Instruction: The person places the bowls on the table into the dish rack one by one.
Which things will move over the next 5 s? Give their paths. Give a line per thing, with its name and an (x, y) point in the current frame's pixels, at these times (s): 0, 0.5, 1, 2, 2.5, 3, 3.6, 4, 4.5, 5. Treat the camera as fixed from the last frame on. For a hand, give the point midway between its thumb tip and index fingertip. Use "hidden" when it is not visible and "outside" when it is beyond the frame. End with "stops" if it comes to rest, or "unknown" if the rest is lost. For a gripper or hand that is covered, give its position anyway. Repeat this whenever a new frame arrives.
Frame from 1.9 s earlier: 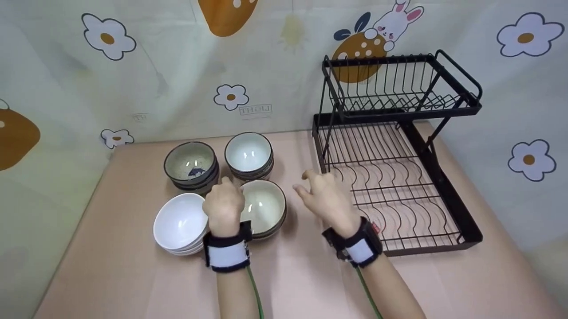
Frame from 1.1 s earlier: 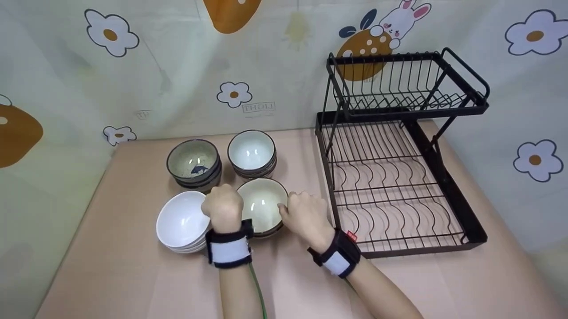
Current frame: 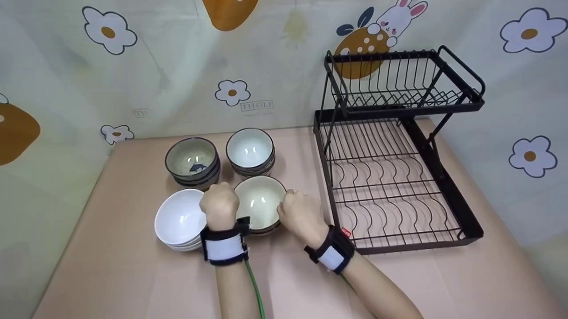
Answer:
cream bowl with brown rim: (260, 203) (260, 203) (259, 202) (271, 188) (282, 181) (293, 176) (311, 169) (315, 167) (319, 162) (329, 161)
left hand: (223, 198) (223, 197) (223, 196) (234, 194) (250, 187) (266, 184) (283, 178) (286, 180) (297, 180) (311, 179)
right hand: (283, 206) (282, 206) (283, 203) (298, 189) (308, 180) (318, 174) (336, 161) (338, 154) (333, 147) (335, 146)

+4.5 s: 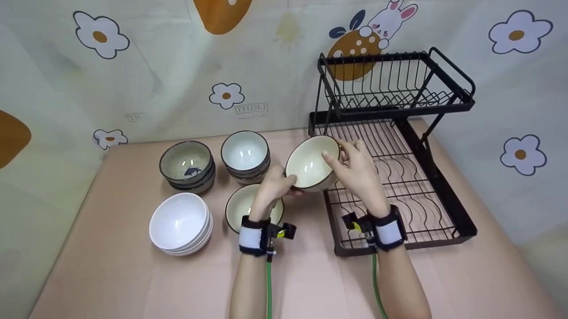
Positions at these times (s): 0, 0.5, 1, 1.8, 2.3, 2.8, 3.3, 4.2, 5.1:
cream bowl with brown rim: (314, 164) (324, 163) (331, 160) (335, 158) (349, 163) (361, 161) (363, 151) (348, 135) (343, 135)
left hand: (292, 182) (306, 181) (320, 184) (328, 184) (347, 188) (330, 187) (323, 197) stops
right hand: (328, 148) (330, 148) (327, 152) (327, 152) (340, 155) (354, 152) (356, 144) (339, 131) (331, 133)

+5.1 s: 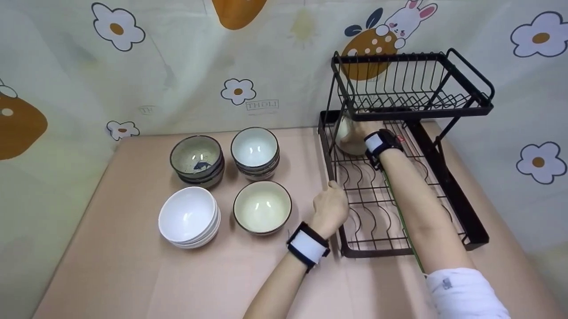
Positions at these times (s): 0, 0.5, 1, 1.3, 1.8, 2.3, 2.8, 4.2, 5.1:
left hand: (331, 195) (332, 196) (332, 195) (332, 195) (331, 195) (331, 196) (332, 197) (335, 207) (326, 213)

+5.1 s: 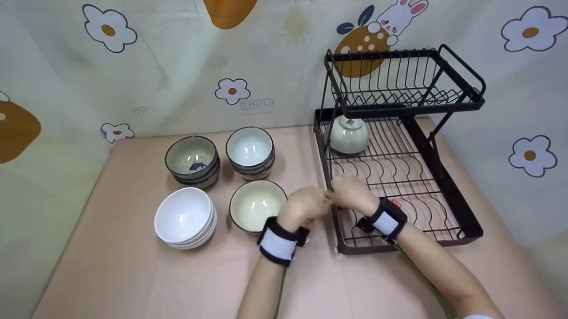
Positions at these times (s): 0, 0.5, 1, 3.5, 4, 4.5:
cream bowl with brown rim: (258, 206) (258, 206) (258, 206) (277, 192) (289, 179) (302, 173)
left hand: (322, 211) (250, 181) (237, 195) unknown
right hand: (328, 199) (327, 200) (326, 197) (299, 193) (307, 174) (323, 167)

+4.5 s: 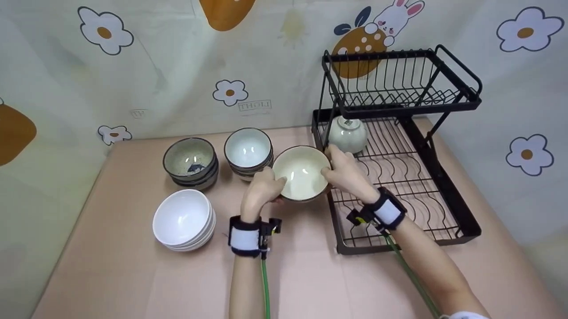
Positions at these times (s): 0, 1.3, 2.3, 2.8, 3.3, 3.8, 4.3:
cream bowl with brown rim: (301, 174) (337, 162) (356, 171) (354, 166) (353, 169) (355, 171) (360, 171)
left hand: (275, 178) (338, 191) (346, 178) (343, 169) (341, 168) (344, 169) (350, 169)
right hand: (321, 168) (360, 159) (368, 151) (348, 161) (340, 177) (343, 178) (350, 178)

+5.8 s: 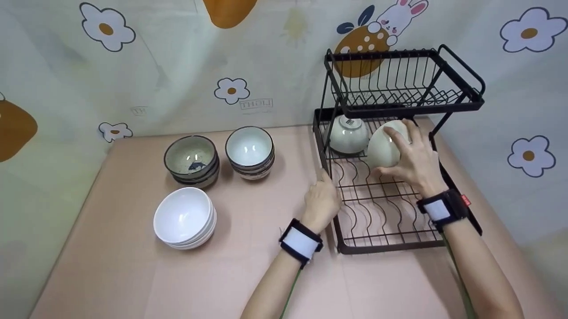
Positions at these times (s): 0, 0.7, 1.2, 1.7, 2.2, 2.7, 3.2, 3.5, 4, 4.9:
cream bowl with brown rim: (388, 147) (388, 134) (387, 131) (387, 130) (385, 131) (384, 132) (384, 133) (384, 133) (385, 133) (389, 132)
right hand: (380, 153) (380, 137) (377, 128) (376, 128) (374, 128) (378, 130) (379, 127) (378, 129) (374, 131) (349, 154)

